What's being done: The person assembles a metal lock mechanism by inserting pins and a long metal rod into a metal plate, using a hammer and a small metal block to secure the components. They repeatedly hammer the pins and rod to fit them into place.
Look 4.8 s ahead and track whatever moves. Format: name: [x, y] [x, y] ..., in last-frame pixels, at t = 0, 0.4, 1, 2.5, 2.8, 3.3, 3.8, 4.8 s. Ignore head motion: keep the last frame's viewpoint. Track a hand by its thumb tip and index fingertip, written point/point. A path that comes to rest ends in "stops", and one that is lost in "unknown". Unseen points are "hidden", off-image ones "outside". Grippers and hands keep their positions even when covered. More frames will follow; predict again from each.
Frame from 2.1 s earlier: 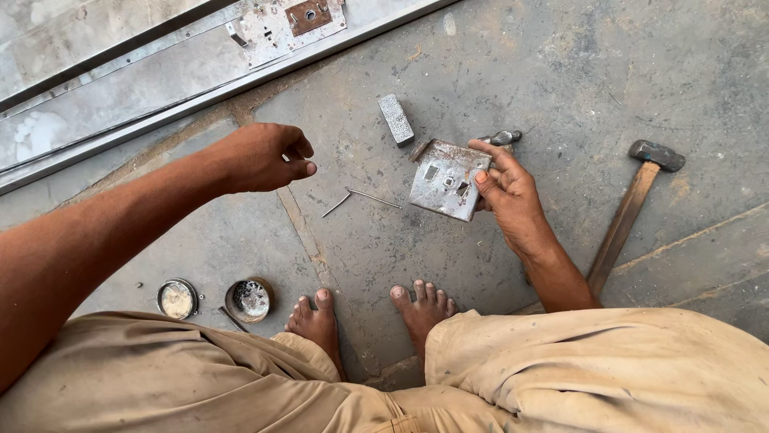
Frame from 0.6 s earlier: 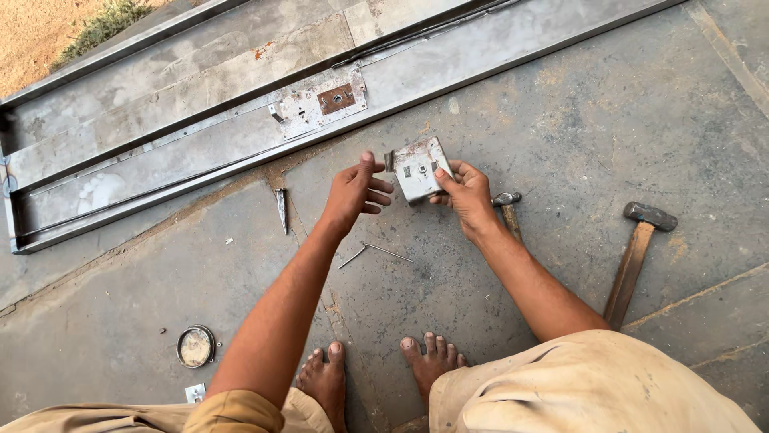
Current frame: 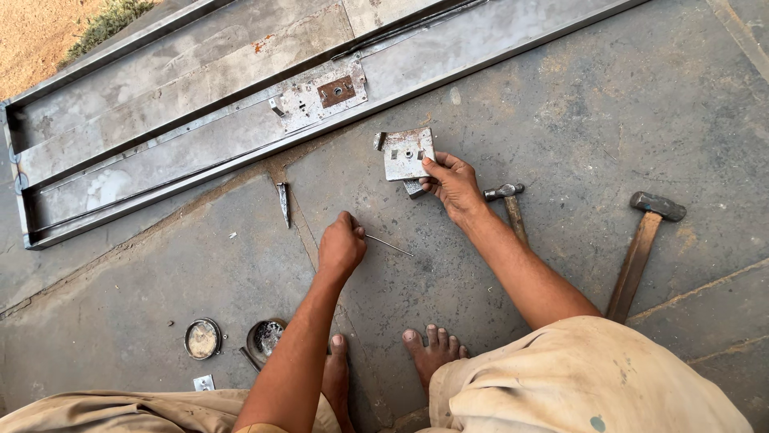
square metal lock plate: [407, 154] [400, 150] [386, 134] [338, 137] [337, 142] [305, 166] [389, 197] [358, 204]
small ball-peen hammer: [515, 216] [515, 216] [515, 216] [420, 163] [415, 169] [431, 237] [448, 254] [448, 254]
short steel nail: [358, 189] [375, 147] [376, 139] [332, 149] [332, 154] [352, 177] [378, 207] [361, 191]
left hand: [360, 230]/[352, 228] [381, 151]/[381, 149] [384, 147]/[382, 151] [340, 156]/[337, 157] [338, 160]/[337, 161] [331, 176]/[321, 182] [383, 215]/[392, 205] [305, 161]/[374, 150]
right hand: [424, 160]/[424, 155] [412, 156]/[413, 150] [401, 150]/[410, 141] [372, 199]/[374, 156] [378, 210]/[381, 167] [389, 256]/[400, 230] [402, 204]/[402, 190] [380, 179]/[384, 176]

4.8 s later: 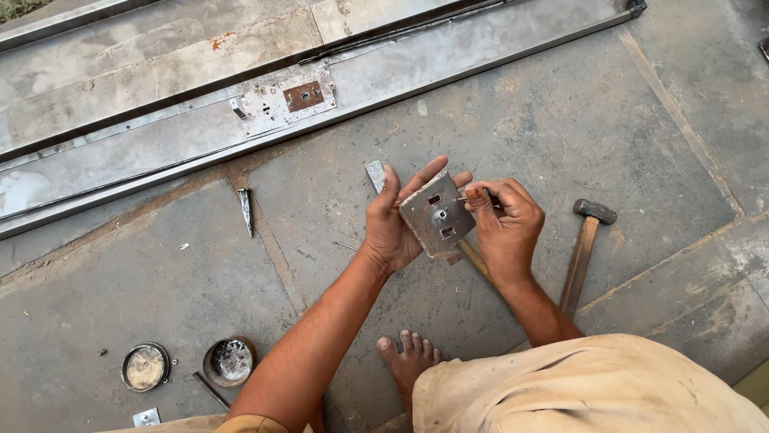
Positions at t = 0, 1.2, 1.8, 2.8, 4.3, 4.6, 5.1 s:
square metal lock plate: [437, 214] [418, 243] [406, 208] [369, 128] [413, 189] [405, 189] [400, 197]
small ball-peen hammer: [475, 259] [475, 259] hidden hidden [444, 190] [439, 190] [431, 202]
short steel nail: [466, 198] [467, 213] [386, 158] [345, 107] [390, 171] [387, 171] [382, 179]
left hand: [389, 167]/[446, 158] [410, 202]/[447, 211] [375, 166]/[384, 165] [343, 100]/[345, 97] [389, 173]/[392, 171] [385, 171]/[388, 169] [376, 181]/[381, 179]
right hand: [467, 187]/[467, 185] [471, 199]/[474, 199] [421, 206]/[424, 200] [380, 122]/[385, 122] [460, 223]/[464, 180] [451, 220]/[451, 179] [442, 240]/[444, 199]

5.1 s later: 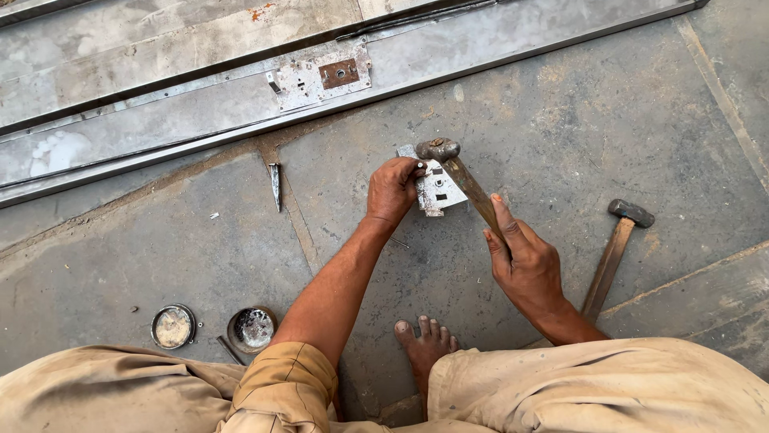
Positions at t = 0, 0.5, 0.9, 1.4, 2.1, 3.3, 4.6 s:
square metal lock plate: [440, 188] [437, 206] [495, 258] [532, 270] [518, 292] [400, 191] [402, 195]
small ball-peen hammer: [475, 195] [485, 216] [550, 309] [550, 309] [550, 309] [520, 239] [457, 210]
short steel nail: [421, 167] [418, 183] [500, 229] [549, 240] [547, 245] [355, 298] [355, 298]
left hand: [417, 169]/[422, 168] [413, 192]/[415, 190] [504, 239]/[504, 231] [513, 214]/[562, 211] [533, 242]/[557, 269] [394, 173]/[392, 161] [394, 177]/[386, 166]
right hand: [484, 235]/[492, 194] [490, 260]/[503, 224] [541, 282]/[557, 253] [573, 256]/[576, 257] [554, 238]/[547, 236] [502, 259]/[518, 233] [459, 242]/[469, 215]

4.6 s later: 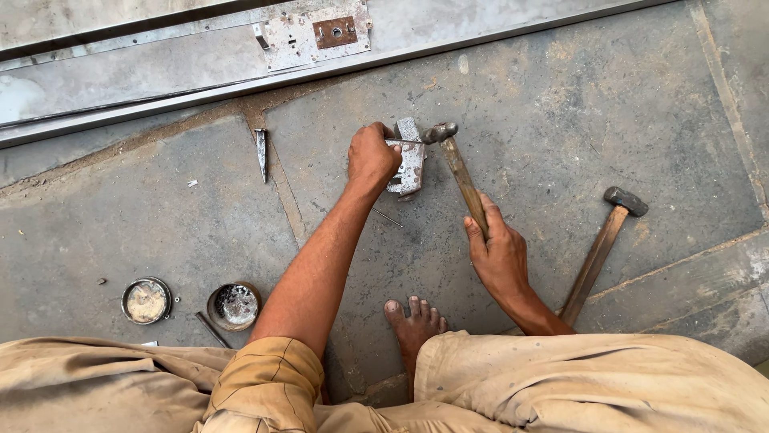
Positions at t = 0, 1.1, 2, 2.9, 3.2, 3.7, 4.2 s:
square metal lock plate: [405, 167] [423, 162] [423, 168] [421, 171] [420, 174] [423, 175] [464, 205]
small ball-peen hammer: [466, 186] [502, 200] [487, 166] [484, 184] [464, 188] [490, 209] [497, 212]
left hand: [398, 147]/[389, 135] [416, 172]/[412, 169] [413, 163]/[401, 152] [405, 178]/[396, 168] [403, 181]/[393, 169] [403, 186]/[401, 181] [419, 104]/[415, 106]
right hand: [468, 221]/[481, 193] [496, 243]/[498, 249] [490, 200]/[505, 171] [481, 230]/[497, 197] [468, 233]/[480, 205] [491, 252]/[498, 234] [472, 200]/[473, 177]

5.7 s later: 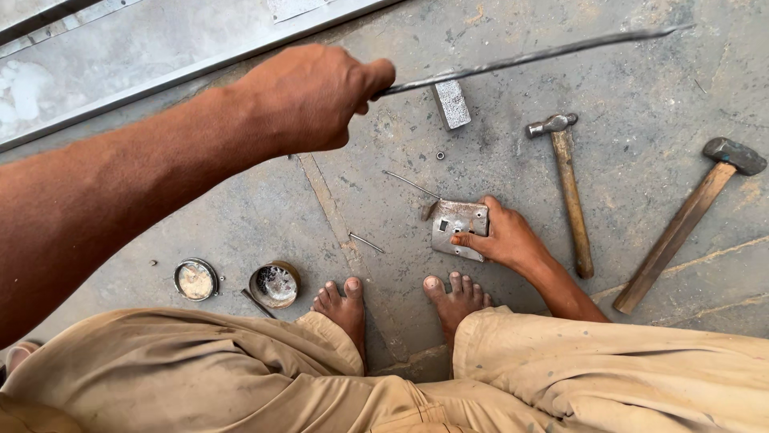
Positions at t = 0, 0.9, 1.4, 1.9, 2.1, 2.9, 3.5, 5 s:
square metal lock plate: [459, 229] [408, 315] [451, 230] stops
long thin metal rod: [396, 88] [116, 358] [116, 358] [116, 358] [116, 358] [203, 330] [188, 333] [167, 205]
left hand: [340, 98]/[362, 87] [242, 357]/[244, 347] [236, 344]/[234, 340] [459, 326]/[456, 314] [396, 293]/[402, 268] [422, 289]/[418, 282] [411, 292]/[409, 281] [402, 136]/[421, 131]
right hand: [457, 239]/[480, 217] [414, 314]/[431, 294] [383, 333]/[382, 314] [490, 318]/[496, 314] [513, 292]/[516, 286] [452, 288]/[451, 280] [437, 286]/[439, 279] [432, 144]/[474, 100]

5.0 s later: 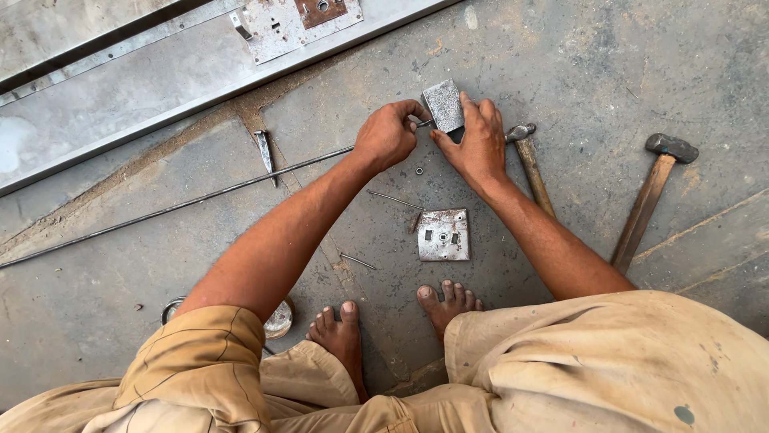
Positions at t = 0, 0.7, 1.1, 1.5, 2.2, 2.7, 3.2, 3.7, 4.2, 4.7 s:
square metal lock plate: [442, 235] [442, 235] [445, 240] [473, 204] [441, 145] [442, 145] [445, 152] [442, 149] stops
long thin metal rod: [204, 196] [238, 165] [264, 185] [269, 210] [254, 138] [247, 108] [254, 108] [256, 112] [249, 116] [265, 144]
left hand: [408, 129]/[424, 124] [417, 108]/[425, 93] [434, 120]/[435, 108] [453, 134]/[436, 141] [428, 87]/[427, 91] [395, 79]/[407, 71] [399, 83]/[409, 73] [399, 88]/[403, 65] [396, 91]/[400, 73] [421, 101]/[419, 99]
right hand: [433, 137]/[466, 95] [448, 177]/[466, 138] [467, 270]/[468, 227] [530, 208]/[524, 201] [466, 83]/[470, 79] [442, 63]/[448, 61] [446, 67]/[450, 68] [446, 66]/[450, 68] [445, 70]/[453, 72] [463, 92]/[472, 90]

